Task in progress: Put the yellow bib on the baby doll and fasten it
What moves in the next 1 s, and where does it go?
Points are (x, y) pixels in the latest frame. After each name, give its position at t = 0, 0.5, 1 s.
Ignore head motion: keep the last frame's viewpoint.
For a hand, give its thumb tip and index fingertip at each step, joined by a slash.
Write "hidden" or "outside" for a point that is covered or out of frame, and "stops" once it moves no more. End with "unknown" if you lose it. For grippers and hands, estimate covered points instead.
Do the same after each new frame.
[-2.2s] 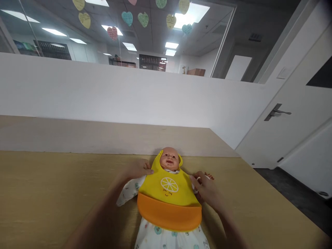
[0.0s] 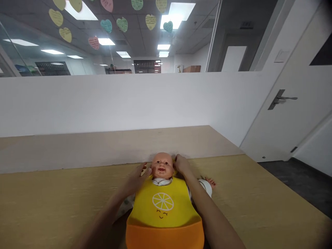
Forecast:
left hand: (150, 169)/(147, 164) (168, 169)/(157, 153) (166, 174)/(156, 153)

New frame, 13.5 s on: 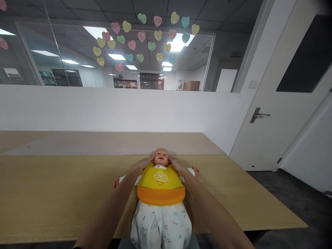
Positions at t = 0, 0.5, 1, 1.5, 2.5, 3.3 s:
yellow bib with orange pocket: (161, 183) (161, 197) outside outside outside outside
baby doll in white pajamas: (161, 163) (162, 164) outside hidden outside outside
left hand: (159, 156)/(159, 162) (158, 158)/(157, 162) outside/(149, 232) outside outside outside
right hand: (169, 158)/(167, 162) (171, 158)/(168, 163) outside/(196, 228) unknown

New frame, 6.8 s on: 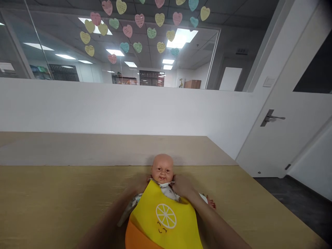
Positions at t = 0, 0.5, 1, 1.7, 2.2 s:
yellow bib with orange pocket: (163, 221) (163, 217) (162, 209) (159, 205) (156, 205)
baby doll in white pajamas: (163, 178) (160, 171) stops
right hand: (173, 184)/(171, 184) (172, 175)/(171, 177) (179, 143)/(178, 146) (176, 151)/(177, 150) (170, 176)/(171, 175)

